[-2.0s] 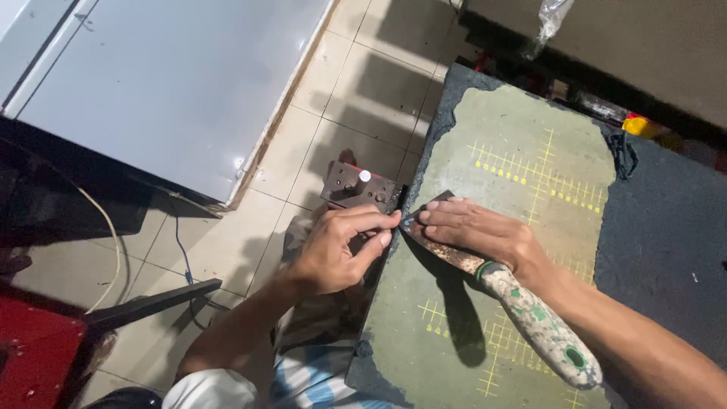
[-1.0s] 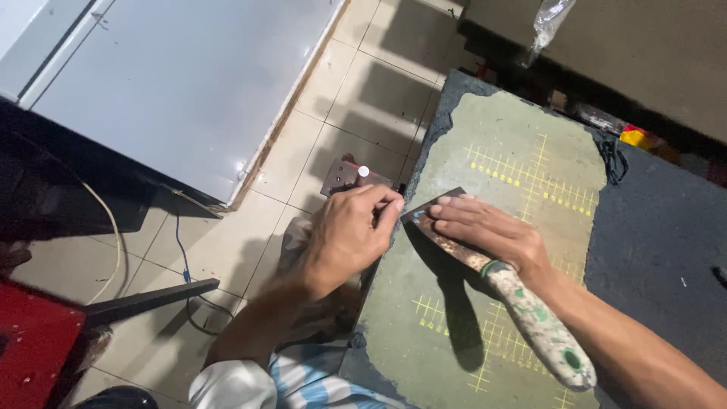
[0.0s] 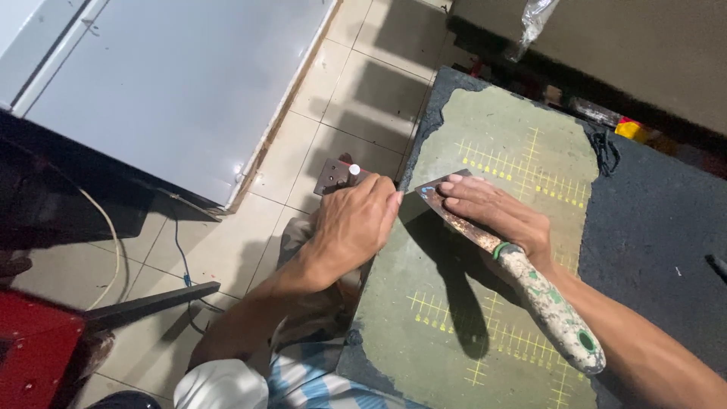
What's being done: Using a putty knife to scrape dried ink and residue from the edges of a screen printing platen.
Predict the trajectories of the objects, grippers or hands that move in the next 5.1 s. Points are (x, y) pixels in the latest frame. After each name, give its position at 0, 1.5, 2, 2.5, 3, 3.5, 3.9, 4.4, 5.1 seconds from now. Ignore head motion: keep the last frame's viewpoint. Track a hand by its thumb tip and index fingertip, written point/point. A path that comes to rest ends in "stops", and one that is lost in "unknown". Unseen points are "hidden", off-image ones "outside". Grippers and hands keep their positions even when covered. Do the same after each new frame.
putty knife with worn green-and-white handle: (511, 258) (522, 244) (523, 241) (523, 243) (529, 245) (535, 239) (488, 278) (326, 321) (318, 325)
left hand: (396, 193)/(386, 201) (399, 199)/(389, 202) (375, 199)/(383, 215) (409, 222)/(398, 227) (430, 219)/(421, 228) (442, 240)/(452, 222) (383, 224)/(392, 185) (378, 330)/(372, 250) (364, 292)/(376, 269)
right hand: (459, 238)/(443, 200) (485, 237)/(457, 186) (491, 229)/(459, 187) (500, 231)/(462, 186) (478, 195)/(469, 180) (474, 205)/(475, 195) (447, 230)/(443, 219) (387, 288)/(367, 278) (413, 271)/(403, 241)

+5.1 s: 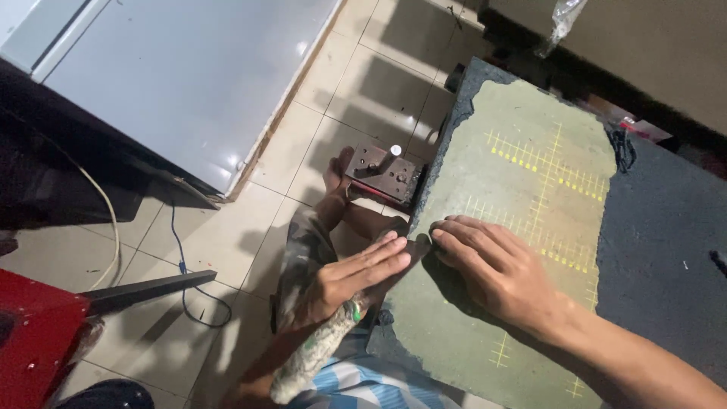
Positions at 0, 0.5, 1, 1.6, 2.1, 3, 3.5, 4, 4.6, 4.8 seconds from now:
putty knife with worn green-and-white handle: (349, 314) (346, 321) (343, 318) (341, 301) (335, 314) (333, 301) (322, 297) (331, 293) (334, 293) (331, 300)
left hand: (393, 281)/(407, 258) (394, 288)/(406, 268) (396, 289)/(407, 267) (397, 275)/(404, 253) (392, 290)/(401, 268) (394, 282)/(403, 259) (375, 268)/(388, 256) (381, 266)/(397, 250) (383, 273)/(397, 252) (384, 285)/(393, 262)
right hand: (441, 260)/(435, 231) (434, 266)/(431, 235) (433, 266)/(431, 236) (434, 267)/(431, 234) (431, 268)/(431, 235) (434, 267)/(433, 231) (434, 265)/(431, 231) (430, 271)/(430, 232) stops

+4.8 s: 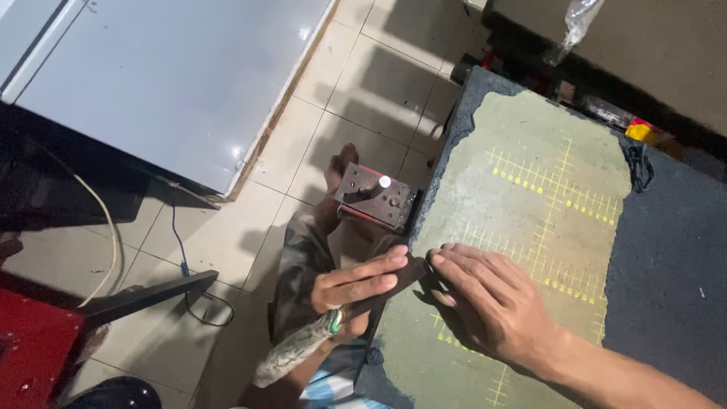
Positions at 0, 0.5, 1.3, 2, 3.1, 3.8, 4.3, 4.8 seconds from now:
putty knife with worn green-and-white handle: (328, 324) (332, 318) (333, 314) (335, 310) (327, 334) (331, 338) (324, 352) (323, 358)
left hand: (384, 308)/(393, 286) (386, 293)/(397, 273) (396, 284)/(394, 269) (393, 274)/(396, 256) (381, 313)/(390, 285) (391, 313)/(403, 295) (386, 329)/(400, 316) (386, 337)/(398, 323)
right hand: (435, 295)/(436, 256) (437, 296)/(436, 256) (436, 294)/(434, 254) (434, 291)/(435, 252) (436, 289)/(436, 251) (438, 291)/(435, 251) (457, 276)/(446, 253) (414, 241)/(409, 241)

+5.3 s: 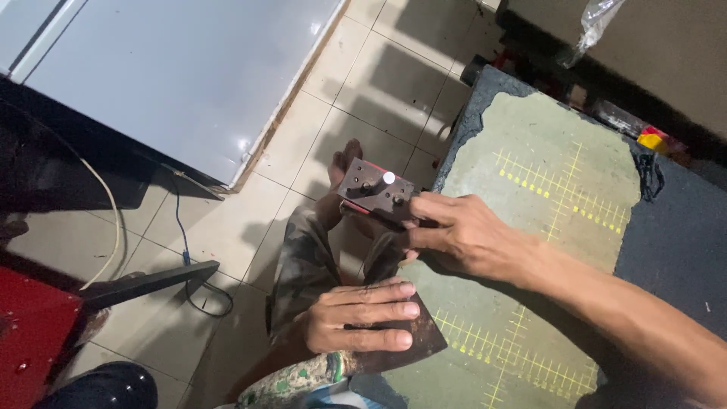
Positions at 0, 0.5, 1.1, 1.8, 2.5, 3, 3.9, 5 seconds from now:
putty knife with worn green-and-white handle: (328, 367) (326, 364) (310, 341) (314, 332) (326, 322) (330, 312) (350, 314) (316, 335)
left hand: (393, 352)/(409, 339) (390, 350)/(407, 337) (336, 347)/(374, 306) (350, 340)/(380, 301) (362, 329)/(393, 285) (387, 288)/(399, 270) (411, 300)/(421, 279) (373, 302)/(393, 303)
right hand: (414, 235)/(407, 242) (442, 216)/(444, 225) (437, 247)/(437, 248) (457, 283)/(457, 271) (469, 239)/(487, 238) (499, 207)/(501, 200) (590, 123)/(614, 143) (410, 235)/(413, 231)

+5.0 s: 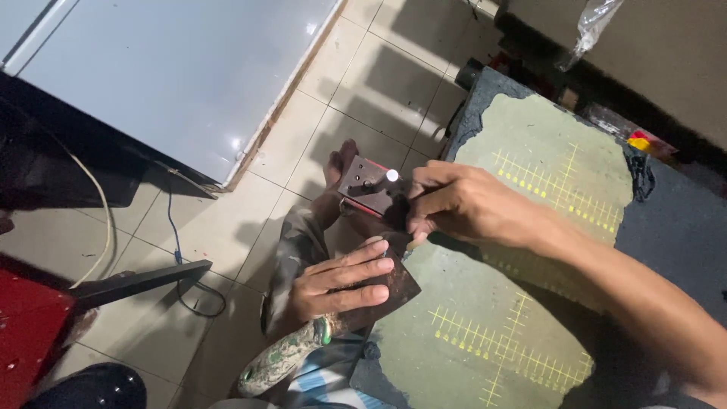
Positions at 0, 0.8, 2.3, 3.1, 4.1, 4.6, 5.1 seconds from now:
left hand: (373, 299)/(393, 299) (360, 324)/(388, 294) (372, 309)/(381, 294) (350, 327)/(377, 293) (344, 333)/(383, 290) (346, 328)/(385, 283) (366, 291)/(379, 273)
right hand: (409, 234)/(412, 230) (436, 229)/(434, 229) (426, 223)/(419, 229) (427, 231)/(424, 233) (402, 242)/(412, 234) (441, 218)/(434, 217) (490, 195)/(498, 192)

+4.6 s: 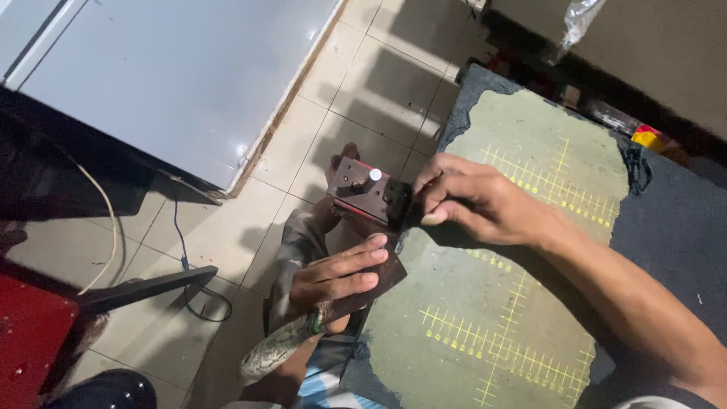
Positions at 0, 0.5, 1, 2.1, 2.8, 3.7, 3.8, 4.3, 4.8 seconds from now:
putty knife with worn green-and-white handle: (311, 323) (308, 319) (311, 316) (334, 316) (339, 319) (387, 302) (381, 297) (346, 310) (344, 310)
left hand: (340, 328)/(378, 283) (358, 291)/(371, 272) (370, 287)/(381, 272) (394, 286)/(411, 264) (393, 292)/(420, 268) (439, 275)/(456, 240) (434, 274)/(448, 235) (380, 279)/(413, 244) (383, 273)/(414, 244)
right hand: (431, 217)/(425, 216) (477, 192)/(484, 189) (496, 201)/(512, 209) (632, 189)/(635, 159) (625, 167)/(640, 155) (550, 183)/(559, 181) (535, 193)/(540, 187) (647, 157)/(662, 153) (644, 186)/(653, 184)

